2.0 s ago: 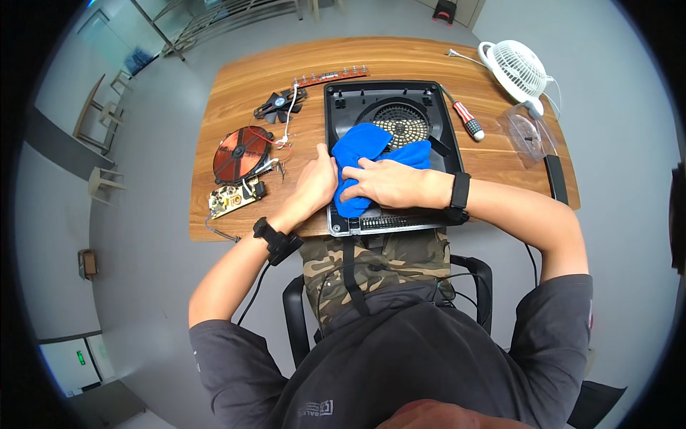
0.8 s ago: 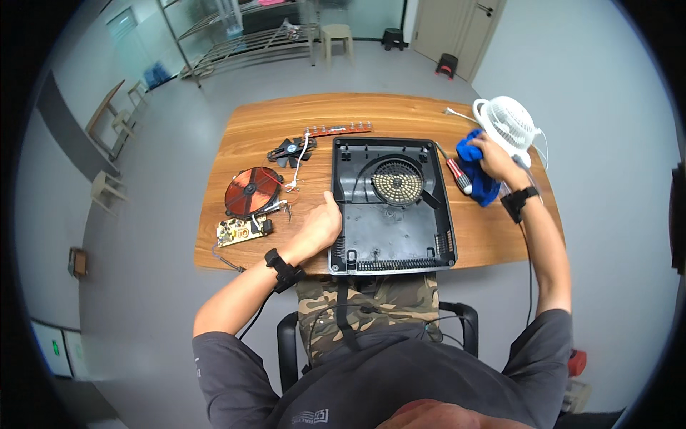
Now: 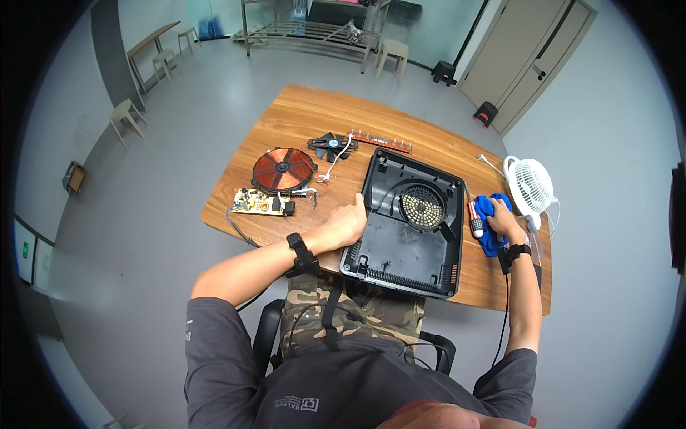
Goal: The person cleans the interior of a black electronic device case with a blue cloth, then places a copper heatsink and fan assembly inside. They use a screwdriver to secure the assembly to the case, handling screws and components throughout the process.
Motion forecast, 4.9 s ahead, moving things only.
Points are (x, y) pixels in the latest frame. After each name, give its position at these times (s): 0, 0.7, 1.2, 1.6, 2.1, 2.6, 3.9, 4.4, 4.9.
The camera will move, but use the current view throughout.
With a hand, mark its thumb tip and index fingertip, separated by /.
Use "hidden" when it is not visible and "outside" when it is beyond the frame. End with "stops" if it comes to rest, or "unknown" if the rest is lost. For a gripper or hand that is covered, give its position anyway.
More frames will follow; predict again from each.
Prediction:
left hand: (359, 217)/(353, 207) (350, 188)/(336, 183) (321, 177)/(311, 178) (256, 161)/(247, 160) (251, 165)/(255, 174) (245, 171)/(246, 181) (441, 214)/(423, 205) (457, 226)/(428, 202) (470, 210)/(438, 207)
right hand: (489, 218)/(489, 198) (471, 219)/(480, 206) (462, 218)/(471, 207) (460, 215)/(469, 205) (460, 216)/(469, 204) (461, 216)/(468, 208) (474, 224)/(484, 202) stops

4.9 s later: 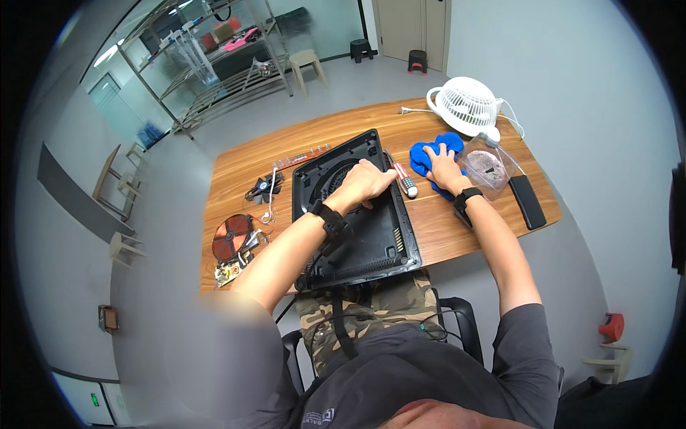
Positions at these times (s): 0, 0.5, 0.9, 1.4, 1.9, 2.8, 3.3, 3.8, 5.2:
blue cloth: (435, 160) (433, 159) (429, 143) (344, 193) (341, 201) (347, 202) (339, 167) (316, 176) (361, 147)
black plastic device case: (349, 210) (300, 192) (330, 194) (333, 212) (341, 219) stops
left hand: (394, 171)/(369, 185) (277, 129)/(286, 145) (280, 158)/(298, 164) (283, 186)/(297, 193) (305, 204)/(289, 211) (302, 206)/(282, 195) stops
right hand: (429, 175)/(425, 148) (428, 174)/(424, 147) (429, 140)/(429, 116) (351, 209)/(335, 182) (347, 224)/(333, 196) (368, 223)/(340, 204) (333, 164)/(329, 143) (302, 179)/(299, 157) (352, 147)/(336, 136)

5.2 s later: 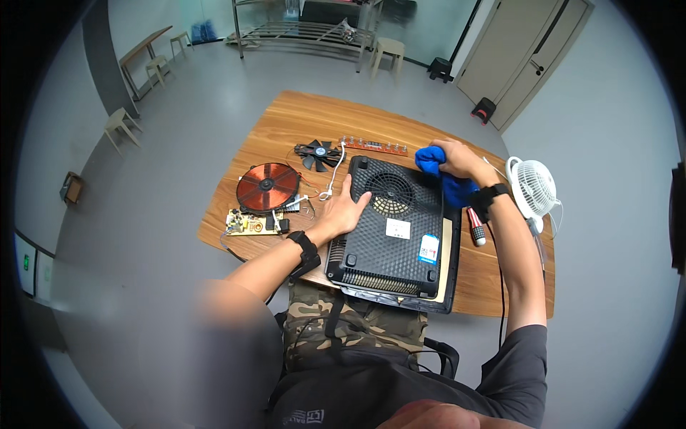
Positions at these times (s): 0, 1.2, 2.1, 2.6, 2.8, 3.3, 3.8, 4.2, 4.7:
blue cloth: (446, 175) (406, 256) (407, 267) (377, 237) (406, 209) (350, 235) (360, 201) (406, 179) (486, 182)
left hand: (370, 194)/(345, 176) (369, 192)/(345, 175) (368, 193)/(343, 172) (365, 191)/(345, 173) (366, 190)/(346, 173) (352, 173)/(357, 199) (341, 168)/(360, 188) (356, 186)/(342, 187) (355, 185)/(341, 187)
right hand: (439, 169)/(429, 149) (415, 280)/(393, 271) (411, 292)/(393, 289) (393, 253)/(372, 250) (415, 224)/(396, 210) (353, 257)/(335, 255) (366, 213)/(344, 206) (407, 181)/(391, 168) (488, 179)/(485, 158)

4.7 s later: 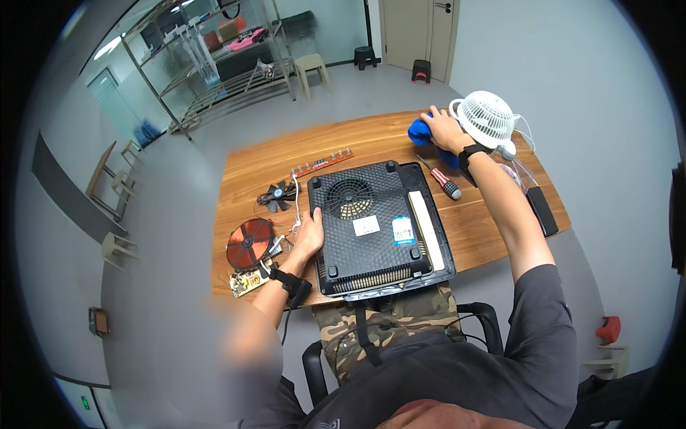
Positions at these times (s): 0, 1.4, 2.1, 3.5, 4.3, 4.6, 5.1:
blue cloth: (431, 139) (442, 153) stops
black plastic device case: (367, 226) (402, 189) (446, 178) (388, 223) (378, 218) stops
left hand: (317, 208)/(310, 214) (357, 142)/(364, 146) (395, 166)/(389, 164) (335, 221)/(324, 215) (328, 214)/(318, 212) (327, 214)/(318, 212) (325, 214)/(314, 206)
right hand: (434, 135)/(420, 118) (379, 133)/(397, 138) (443, 128)/(462, 131) (429, 199)/(439, 200) (418, 189)/(427, 191) stops

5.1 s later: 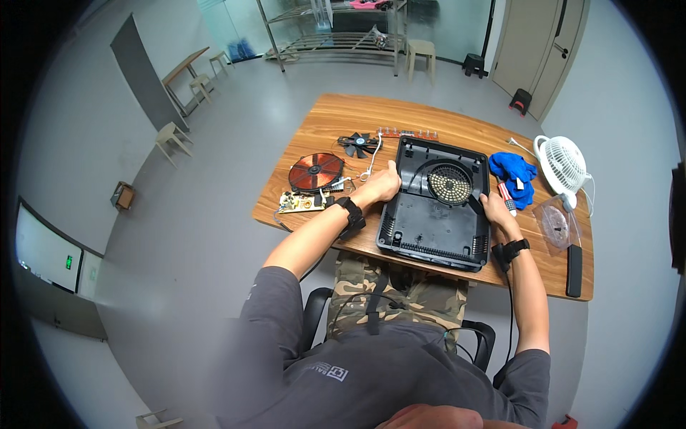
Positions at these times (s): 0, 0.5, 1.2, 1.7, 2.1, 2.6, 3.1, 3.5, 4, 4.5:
round copper coil: (316, 172) (316, 172) (320, 171) (325, 173) (325, 175) (318, 170) (317, 164) (323, 158) (325, 160) (326, 152)
left hand: (394, 179)/(387, 168) (396, 177)/(389, 169) (303, 155)/(294, 156) (302, 167)/(294, 170) (302, 171)/(297, 179) (294, 169)/(291, 182) (289, 168)/(291, 178) (310, 217)/(305, 189) (308, 216)/(306, 195) (308, 211)/(307, 185)
right hand: (481, 194)/(485, 200) (481, 194)/(486, 199) (485, 172)/(499, 185) (354, 158)/(369, 156) (344, 166)/(361, 169) (337, 162)/(350, 172) (340, 152)/(343, 159) (348, 149)/(348, 157) (348, 147)/(355, 156) (351, 140)/(357, 150)

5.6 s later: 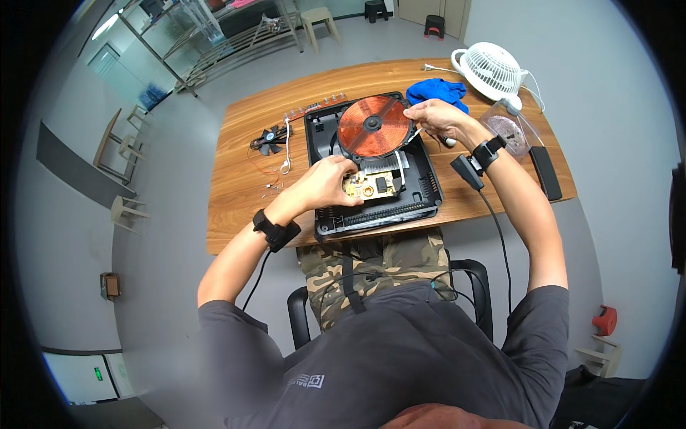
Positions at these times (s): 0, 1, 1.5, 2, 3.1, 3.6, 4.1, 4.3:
round copper coil: (374, 125) (370, 118) (371, 128) (369, 130) (372, 137) stops
left hand: (357, 201)/(353, 172) (369, 198)/(356, 171) (361, 201)/(356, 172) (364, 204)/(358, 178) (340, 213)/(336, 182) (345, 209)/(339, 178) (349, 205)/(341, 168) (349, 207)/(339, 170)
right hand: (403, 111)/(411, 120) (402, 105)/(403, 113) (400, 114)/(403, 122) (397, 117)/(401, 124) (400, 128)/(412, 129) (400, 186)/(401, 170) (403, 201)/(391, 179) (407, 201)/(392, 179)

